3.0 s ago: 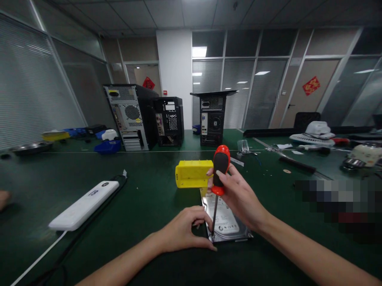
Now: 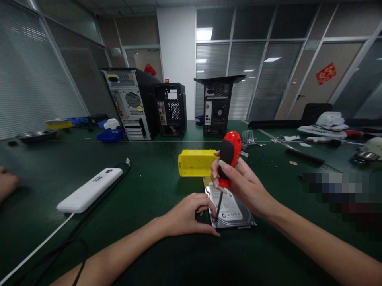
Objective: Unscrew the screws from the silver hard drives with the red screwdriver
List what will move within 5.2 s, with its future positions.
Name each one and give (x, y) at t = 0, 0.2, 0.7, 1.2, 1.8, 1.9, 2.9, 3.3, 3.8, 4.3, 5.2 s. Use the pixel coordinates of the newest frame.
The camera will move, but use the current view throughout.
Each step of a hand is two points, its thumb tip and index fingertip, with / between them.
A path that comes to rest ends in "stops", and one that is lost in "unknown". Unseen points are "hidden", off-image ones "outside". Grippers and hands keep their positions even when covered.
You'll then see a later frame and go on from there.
right hand: (220, 165)/(215, 157) (221, 164)/(215, 155) (222, 164)/(216, 155) (221, 164)/(215, 156) (222, 164)/(224, 163) stops

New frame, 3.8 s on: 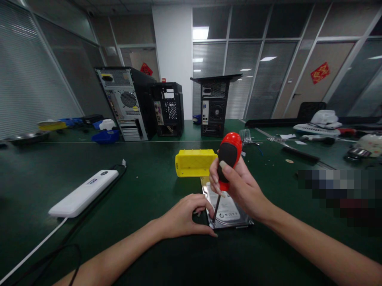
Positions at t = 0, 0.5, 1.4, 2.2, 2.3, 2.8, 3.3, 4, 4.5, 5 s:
left hand: (218, 240)/(212, 220) (218, 240)/(212, 221) (218, 239)/(212, 220) (217, 239)/(210, 220) (217, 239)/(209, 222) (217, 239)/(205, 225) (217, 239)/(208, 226) (217, 238)/(199, 230) stops
right hand: (219, 166)/(219, 162) (220, 165)/(220, 160) (220, 163)/(220, 161) (221, 164)/(221, 160) (221, 163)/(221, 160) (221, 164)/(222, 161) (222, 165)/(222, 161) (224, 164)/(218, 158) (223, 160)/(220, 159) (225, 158)/(224, 157)

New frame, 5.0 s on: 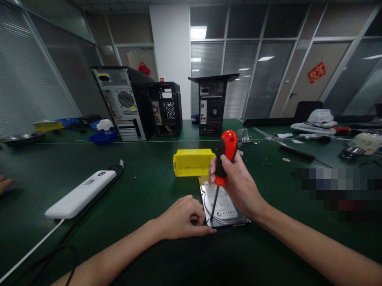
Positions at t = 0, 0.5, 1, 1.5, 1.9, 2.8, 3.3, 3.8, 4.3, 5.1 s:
red and black screwdriver: (221, 174) (226, 174) (227, 173) (228, 173) (226, 174) (224, 175) (225, 174) (229, 170) (225, 173) (224, 175)
right hand: (222, 157)/(220, 156) (216, 161)/(223, 159) (219, 160)/(224, 155) (218, 160)/(223, 157) (217, 161)/(221, 157) (215, 164)/(219, 160) (215, 164)/(220, 159) (219, 157)/(225, 155) (216, 162)/(220, 160) (214, 164)/(219, 160)

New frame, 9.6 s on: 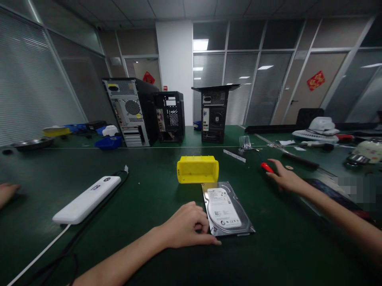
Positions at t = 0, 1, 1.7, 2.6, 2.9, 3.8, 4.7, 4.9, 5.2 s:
red and black screwdriver: (278, 180) hidden hidden (283, 191) stops
right hand: (267, 169)/(269, 160) (250, 173)/(249, 166) (248, 171)/(249, 170) (251, 213)/(245, 213) (248, 218)/(245, 221) (251, 223)/(250, 229) (262, 237)/(248, 225) (262, 237)/(247, 226) (259, 232)/(251, 230)

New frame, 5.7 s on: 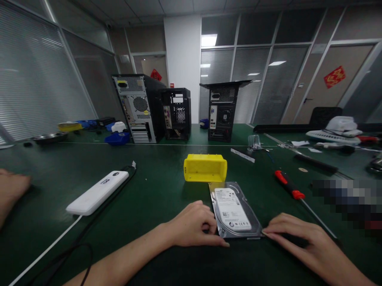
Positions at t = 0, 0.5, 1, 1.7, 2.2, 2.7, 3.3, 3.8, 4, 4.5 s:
right hand: (269, 236)/(261, 234) (270, 237)/(261, 234) (273, 241)/(256, 227) (274, 243)/(257, 230) (274, 241)/(264, 237) (274, 242)/(257, 229) (268, 236)/(258, 231) (268, 235)/(256, 230) (271, 237)/(256, 229) (276, 240)/(257, 228)

